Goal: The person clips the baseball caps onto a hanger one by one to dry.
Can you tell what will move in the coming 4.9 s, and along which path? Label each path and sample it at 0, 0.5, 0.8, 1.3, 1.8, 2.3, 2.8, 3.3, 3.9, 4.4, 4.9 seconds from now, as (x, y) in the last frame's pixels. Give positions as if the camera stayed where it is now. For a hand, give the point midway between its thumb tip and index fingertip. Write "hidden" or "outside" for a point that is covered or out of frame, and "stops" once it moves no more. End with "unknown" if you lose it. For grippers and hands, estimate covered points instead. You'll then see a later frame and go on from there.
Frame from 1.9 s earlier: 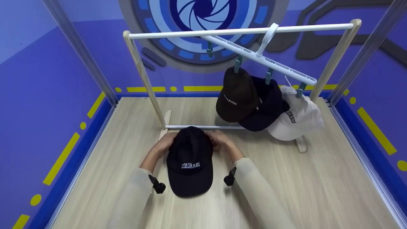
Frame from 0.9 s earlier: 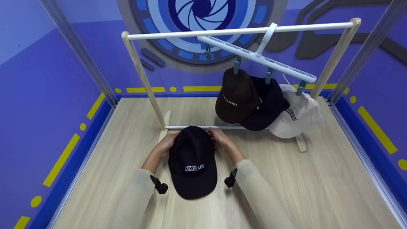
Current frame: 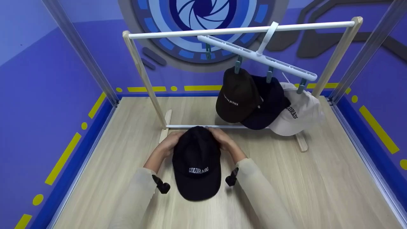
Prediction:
black baseball cap: (196, 163) (196, 163) (195, 162) (195, 160) (192, 154) (189, 146) (189, 144) (194, 140) (198, 133) (200, 129) (203, 128)
left hand: (191, 136) (190, 134) (190, 135) (189, 134) (186, 130) (187, 125) (183, 123) (189, 119) (192, 115) (192, 115) (196, 113)
right hand: (206, 132) (207, 133) (206, 132) (209, 133) (206, 128) (208, 122) (203, 119) (207, 114) (211, 109) (212, 106) (215, 104)

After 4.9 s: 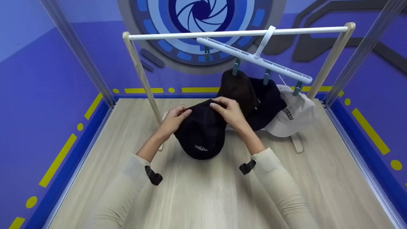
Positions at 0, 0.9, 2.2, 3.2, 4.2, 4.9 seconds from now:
black baseball cap: (201, 129) (204, 124) (204, 111) (212, 103) (215, 106) (216, 114)
left hand: (194, 114) (196, 106) (201, 87) (204, 73) (209, 55) (206, 78)
right hand: (214, 106) (215, 102) (218, 85) (216, 85) (217, 89) (218, 97)

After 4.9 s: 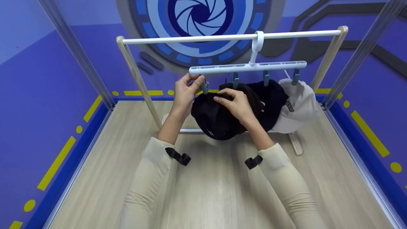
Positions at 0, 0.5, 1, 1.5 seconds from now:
left hand: (205, 80) (206, 85) (207, 86) (208, 89)

